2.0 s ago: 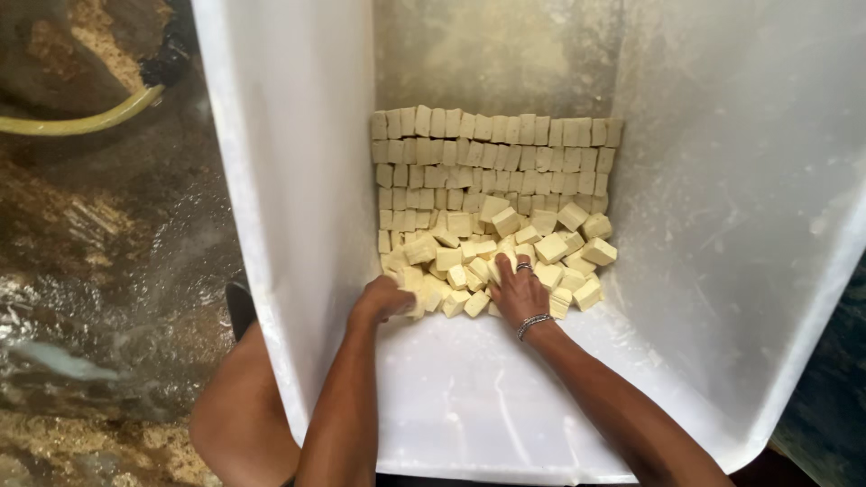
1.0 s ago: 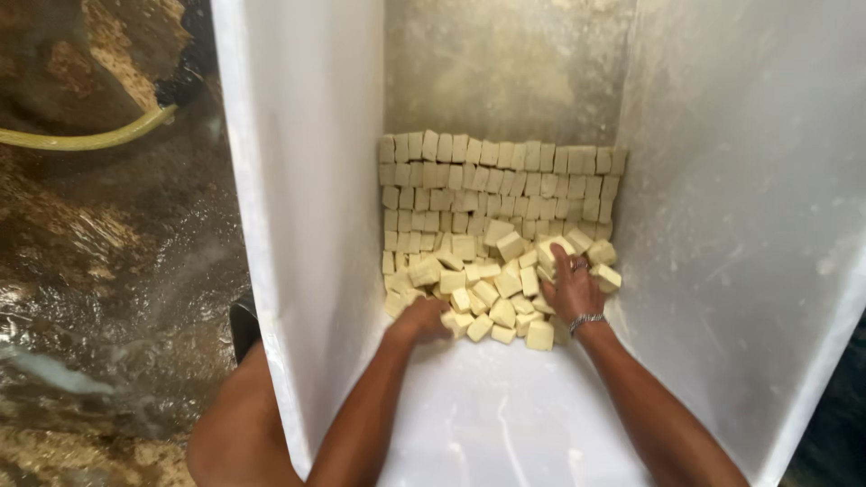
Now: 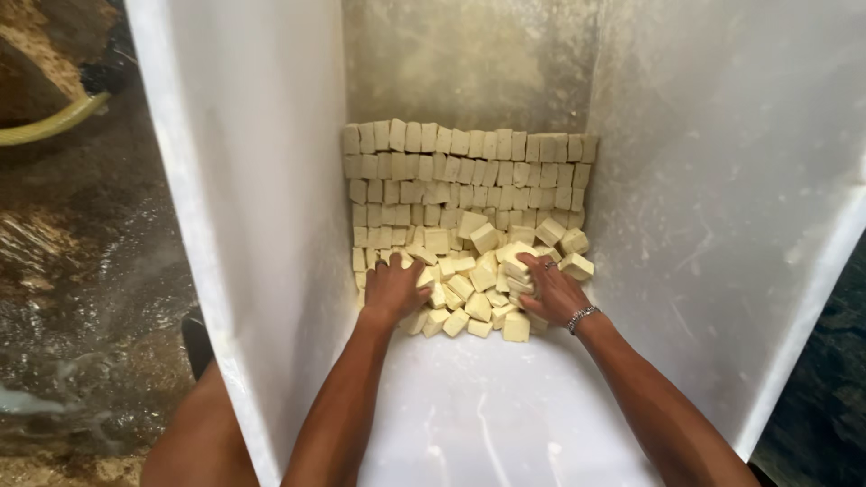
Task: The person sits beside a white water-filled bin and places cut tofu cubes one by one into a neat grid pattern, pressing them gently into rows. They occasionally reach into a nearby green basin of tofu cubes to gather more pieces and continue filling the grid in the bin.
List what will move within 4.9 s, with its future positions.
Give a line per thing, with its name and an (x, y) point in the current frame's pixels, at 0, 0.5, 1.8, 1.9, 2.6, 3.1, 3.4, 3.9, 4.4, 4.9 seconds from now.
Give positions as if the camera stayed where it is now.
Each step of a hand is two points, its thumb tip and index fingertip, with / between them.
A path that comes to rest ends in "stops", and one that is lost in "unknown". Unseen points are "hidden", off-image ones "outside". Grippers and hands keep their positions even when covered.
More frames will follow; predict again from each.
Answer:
stack of pale tofu cubes: (517, 264) (517, 267) (540, 107) (535, 112) (567, 115) stops
handful of pale tofu cubes: (422, 277) (423, 269) (429, 285) (432, 286) (417, 245) (441, 124) (455, 124) (477, 125) (498, 125) (494, 116)
left hand: (426, 292)/(419, 265) (431, 283)/(417, 262) (436, 311)/(428, 289) (438, 309)/(430, 284) (420, 243)/(425, 244) (446, 134)/(430, 108) (507, 115)/(493, 92) (481, 131)/(479, 113) (482, 146)/(486, 128) (425, 246)/(423, 231)
right hand: (522, 296)/(519, 252) (517, 304)/(518, 253) (562, 150)/(536, 121) (545, 155)/(525, 119) (468, 199)/(457, 174) (503, 122)/(513, 100) (513, 135)/(514, 117) (507, 133)/(485, 131) (528, 130)/(516, 111) (537, 249)/(539, 232)

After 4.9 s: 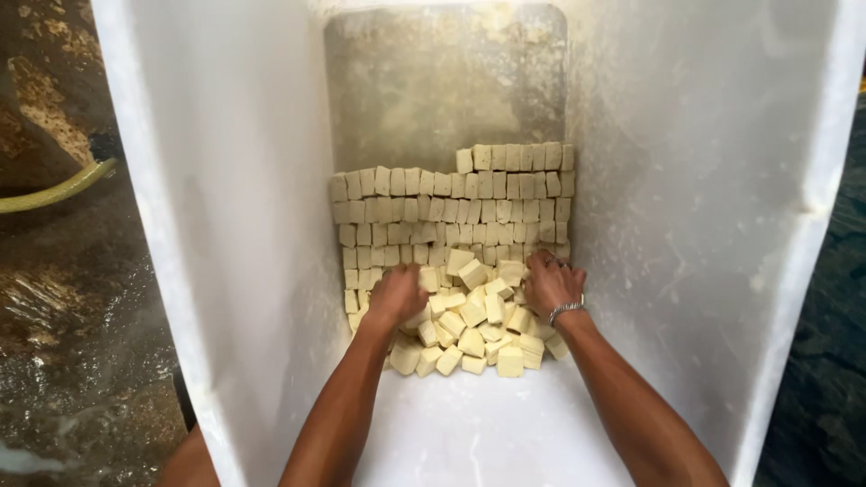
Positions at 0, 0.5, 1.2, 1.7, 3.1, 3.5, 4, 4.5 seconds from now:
handful of pale tofu cubes: hidden (492, 281) (475, 266) (426, 245) (390, 343) (403, 251) (420, 131) (417, 158)
handful of pale tofu cubes: hidden (412, 283) (395, 328) (410, 320) (377, 263) (384, 239) (393, 131) (411, 165)
left hand: (419, 284)/(418, 269) (416, 289)/(408, 277) (405, 334)/(390, 327) (419, 327)/(403, 316) (376, 259)/(372, 241) (376, 236)/(375, 221) (396, 140)/(389, 118) (406, 149)/(408, 148)
right hand: (531, 281)/(532, 264) (486, 290)/(497, 273) (462, 264)/(489, 243) (417, 268)/(429, 235) (408, 369)/(387, 351) (411, 355)/(386, 319) (440, 157)/(423, 147) (432, 170)/(421, 146)

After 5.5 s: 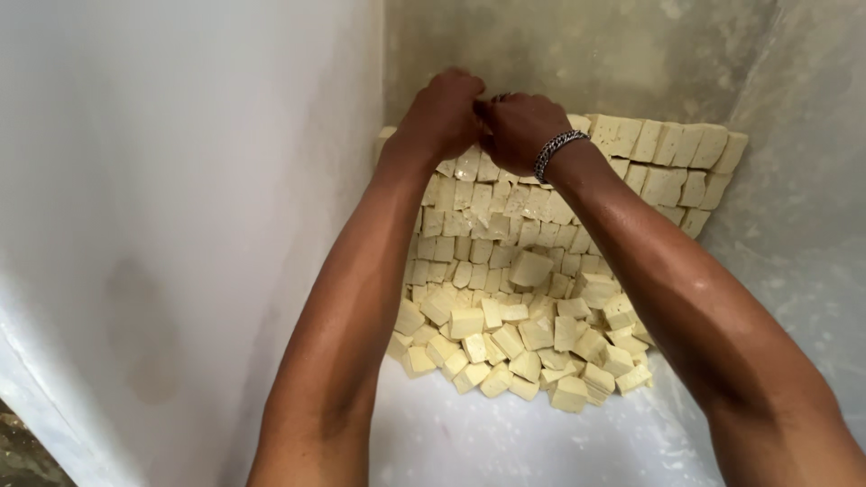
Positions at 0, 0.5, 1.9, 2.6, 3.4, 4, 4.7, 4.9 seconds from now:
handful of pale tofu cubes: (535, 124) (556, 131) stops
handful of pale tofu cubes: hidden hidden (574, 304) (499, 278) (565, 289) (497, 238) (402, 110) (406, 97)
left hand: (471, 117)/(474, 101) (465, 111)/(457, 77) (466, 308)/(460, 280) (482, 208)/(511, 223) (467, 279)/(460, 255) (465, 202)/(495, 198) (419, 184)/(435, 179) (400, 119)/(415, 115)
right hand: (485, 132)/(486, 128) (546, 249)/(539, 224) (551, 283)/(574, 269) (497, 266)/(506, 236) (544, 281)/(571, 246) (483, 244)/(518, 193) (437, 153)/(409, 99) (438, 120)/(419, 57)

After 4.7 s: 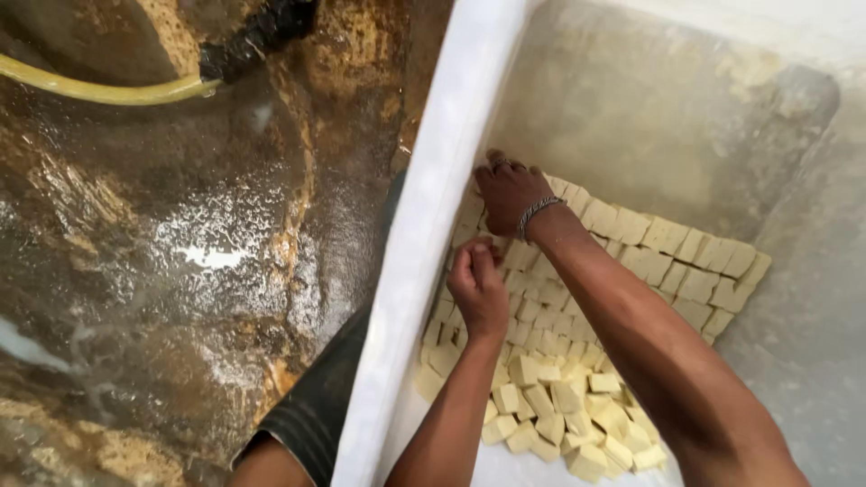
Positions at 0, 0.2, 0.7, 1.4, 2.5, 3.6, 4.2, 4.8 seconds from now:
pale tofu cube: hidden hidden hidden hidden (507, 292) (711, 228) (714, 220) (714, 220)
pair of pale tofu cubes: hidden hidden hidden hidden (605, 354) (721, 236) (749, 234) (749, 234)
left hand: (480, 240)/(492, 238) (488, 184)/(497, 183) (529, 198)/(508, 206) (591, 183)/(572, 147) (506, 290)/(493, 271) (697, 225)/(702, 213) (500, 295)/(498, 290) (431, 332)/(424, 306)
right hand: (489, 215)/(475, 165) (500, 188)/(494, 134) (519, 227)/(525, 213) (674, 262)/(687, 235) (577, 349)/(614, 345) (719, 246)/(703, 228) (630, 379)/(631, 368) (607, 379)/(632, 371)

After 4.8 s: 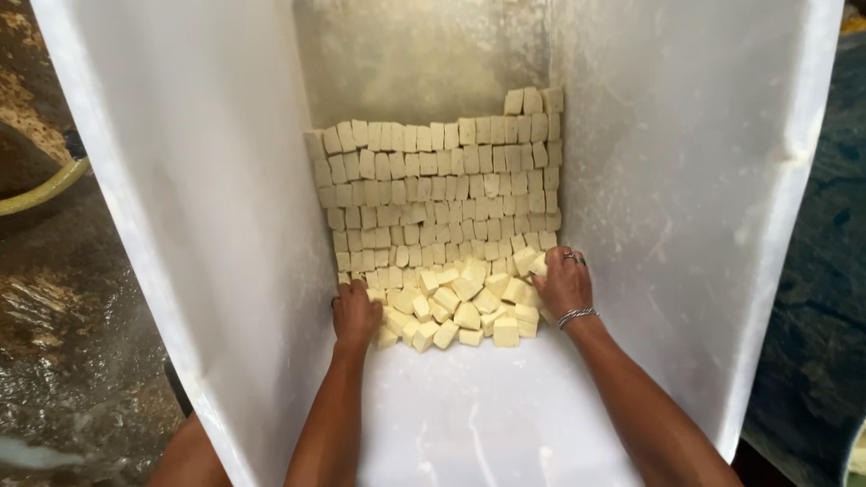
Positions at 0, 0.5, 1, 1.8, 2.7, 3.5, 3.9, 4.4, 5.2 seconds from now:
handful of pale tofu cubes: (540, 265) (528, 254) (458, 279) (489, 209) (471, 100) (486, 105) stops
pair of pale tofu cubes: (375, 296) (375, 304) (385, 327) (404, 243) (460, 108) (446, 109) stops
pair of pale tofu cubes: hidden hidden hidden hidden hidden hidden hidden (389, 288) (386, 308)
left hand: (378, 301)/(363, 282) (382, 317)/(367, 311) (385, 349)/(377, 331) (408, 252)/(413, 235) (455, 119)/(458, 109) (429, 275)/(427, 273) (422, 322)/(417, 316) (390, 301)/(380, 285) (394, 314)/(376, 302)
right hand: (533, 275)/(548, 259) (520, 261)/(540, 244) (454, 296)/(457, 276) (491, 217)/(500, 185) (494, 134)/(478, 117) (539, 304)/(529, 285) (539, 290)/(532, 279) (508, 316)/(502, 297) (512, 331)/(495, 320)

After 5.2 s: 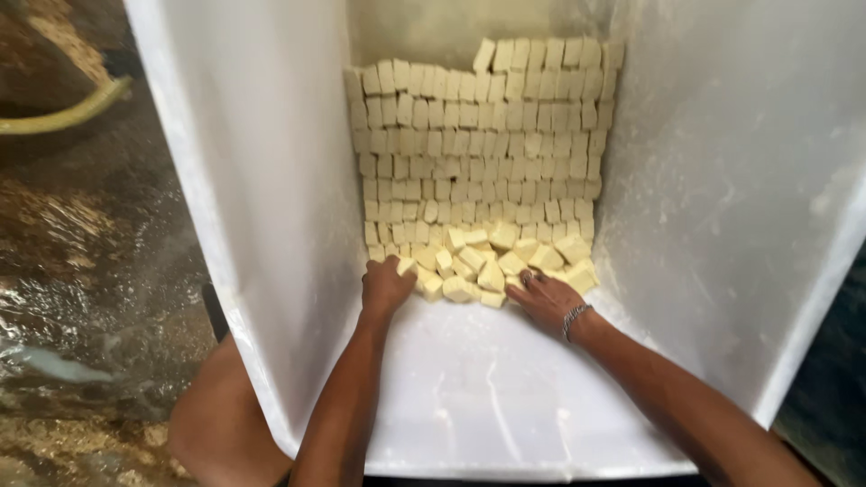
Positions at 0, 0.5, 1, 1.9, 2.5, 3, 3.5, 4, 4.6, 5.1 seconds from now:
handful of pale tofu cubes: (516, 285) (520, 290) (470, 46) (437, 59) (444, 61) (465, 57) stops
pair of pale tofu cubes: (406, 266) (411, 260) (421, 56) (426, 67) (435, 69) (432, 62) (429, 54) stops
handful of pale tofu cubes: hidden hidden hidden hidden hidden hidden (524, 238) (508, 229) (527, 226) (511, 261)
left hand: (414, 273)/(397, 259) (413, 270)/(403, 252) (421, 42)/(422, 31) (423, 74)/(438, 60) (430, 71)/(437, 52) (452, 71)/(445, 30) (405, 272)/(408, 256) (393, 276)/(389, 255) (428, 290)/(419, 278) (434, 262)/(426, 266)
right hand: (531, 301)/(515, 289) (532, 301)/(519, 282) (474, 78)/(480, 43) (453, 88)/(452, 75) (462, 75)/(466, 72) (511, 244)/(497, 229) (523, 253)/(535, 238) (507, 252)/(513, 230) (523, 241)/(532, 216) (509, 272)/(519, 251)

